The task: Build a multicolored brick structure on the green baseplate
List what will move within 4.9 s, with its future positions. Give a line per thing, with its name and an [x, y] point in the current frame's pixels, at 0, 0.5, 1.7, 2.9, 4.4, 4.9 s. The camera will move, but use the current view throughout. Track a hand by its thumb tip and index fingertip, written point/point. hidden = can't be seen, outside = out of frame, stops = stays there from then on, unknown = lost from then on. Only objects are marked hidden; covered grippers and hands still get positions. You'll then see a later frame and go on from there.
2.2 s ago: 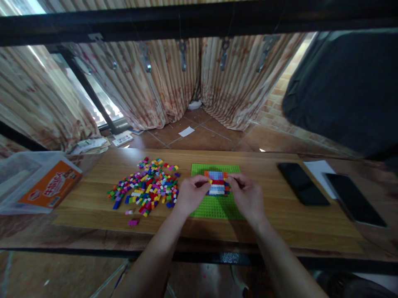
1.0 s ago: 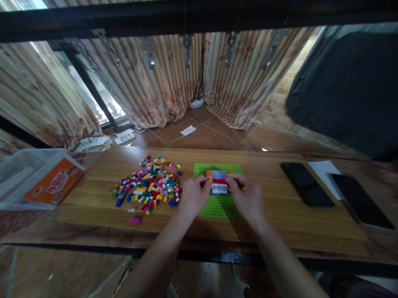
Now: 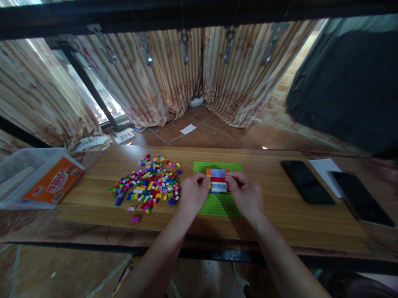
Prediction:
left hand: [207, 178]/[209, 183] [208, 183]/[212, 180] [152, 180]/[157, 180] [155, 178]/[156, 180] [210, 190]/[212, 180] [211, 192]/[212, 180]
right hand: [229, 177]/[224, 177] [229, 177]/[224, 177] [230, 176]/[229, 175] [225, 174]/[223, 173] [230, 186]/[225, 178] [231, 183]/[226, 184]

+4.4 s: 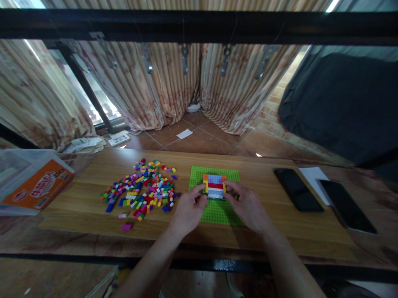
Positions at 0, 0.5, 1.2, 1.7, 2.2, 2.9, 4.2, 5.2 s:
left hand: [206, 197]/[208, 187] [206, 198]/[208, 186] [207, 199]/[209, 188] [192, 187]/[196, 181] [144, 170]/[151, 175] [134, 175]/[138, 174] [133, 192]/[130, 187] [193, 195]/[198, 177]
right hand: [225, 193]/[221, 184] [227, 190]/[222, 191] [225, 189]/[223, 190] [232, 181]/[231, 180] [181, 213]/[178, 212] [166, 211]/[167, 208] [176, 203]/[170, 203] [221, 184]/[217, 180]

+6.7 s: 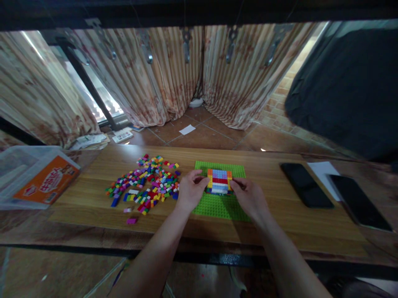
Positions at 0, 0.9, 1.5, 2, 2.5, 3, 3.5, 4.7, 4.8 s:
yellow brick: hidden hidden hidden hidden [196, 177] [225, 179] [232, 180] [228, 185] [229, 184]
left hand: [208, 178]/[204, 172] [205, 179]/[205, 173] [138, 179]/[143, 176] [139, 178]/[143, 178] [193, 178]/[196, 181] [216, 181]/[217, 185] [202, 182]/[204, 177] [207, 183]/[209, 181] [205, 182]/[208, 180]

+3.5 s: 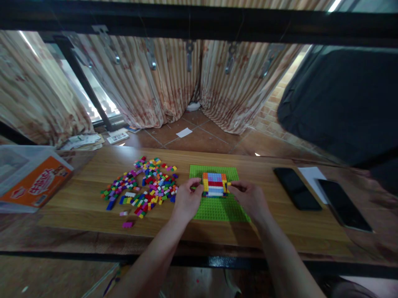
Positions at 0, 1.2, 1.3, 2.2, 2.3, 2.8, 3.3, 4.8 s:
yellow brick: [228, 184] [224, 189] [225, 188] [225, 191] stops
magenta brick: [127, 224] [127, 224] [127, 224] [127, 224] [127, 224] [127, 224] [125, 232] [155, 203]
left hand: [200, 186]/[202, 180] [204, 186]/[206, 184] [203, 185]/[206, 184] [171, 170]/[177, 168] [153, 167]/[159, 165] [83, 177]/[80, 175] [76, 180]/[72, 179] [120, 199]/[125, 200]
right hand: [227, 185]/[227, 186] [222, 184]/[224, 186] [223, 182]/[225, 187] [186, 207]/[184, 207] [180, 210]/[178, 210] [171, 206]/[169, 205] [123, 233]/[125, 235] [156, 205]/[153, 209]

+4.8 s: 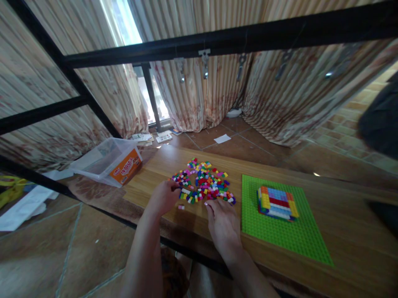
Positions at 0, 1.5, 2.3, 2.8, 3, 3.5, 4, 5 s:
magenta brick: [206, 203] [210, 210] [250, 211] [283, 211] [277, 210] [278, 210] [276, 209] [278, 203]
blue brick: hidden hidden [239, 196] [266, 210] [266, 209] [265, 208] [269, 209] [271, 204]
left hand: [179, 191]/[182, 193] [197, 189]/[201, 192] [234, 196]/[242, 200] [259, 210]/[266, 212] [261, 209]/[268, 209] [260, 206]/[266, 207] [263, 207]/[271, 209] [268, 203]/[274, 209]
right hand: [209, 205]/[205, 208] [214, 211]/[209, 214] [255, 213]/[248, 213] [287, 214]/[281, 213] [285, 212]/[280, 212] [283, 209]/[279, 211] [281, 210]/[276, 212] [277, 201]/[288, 189]

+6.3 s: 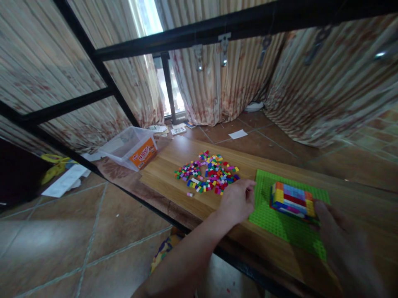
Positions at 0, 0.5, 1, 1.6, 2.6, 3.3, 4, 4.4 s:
long white brick: [195, 180] [195, 180] [197, 176] [199, 170] [293, 206] [299, 210] [299, 209] [307, 212]
left hand: [252, 193]/[260, 187] [187, 180]/[194, 179] [194, 176]/[194, 180] [197, 172]/[194, 175] [289, 197]/[282, 205] [277, 195]/[276, 193] [280, 195]/[279, 193] [276, 193]/[278, 196]

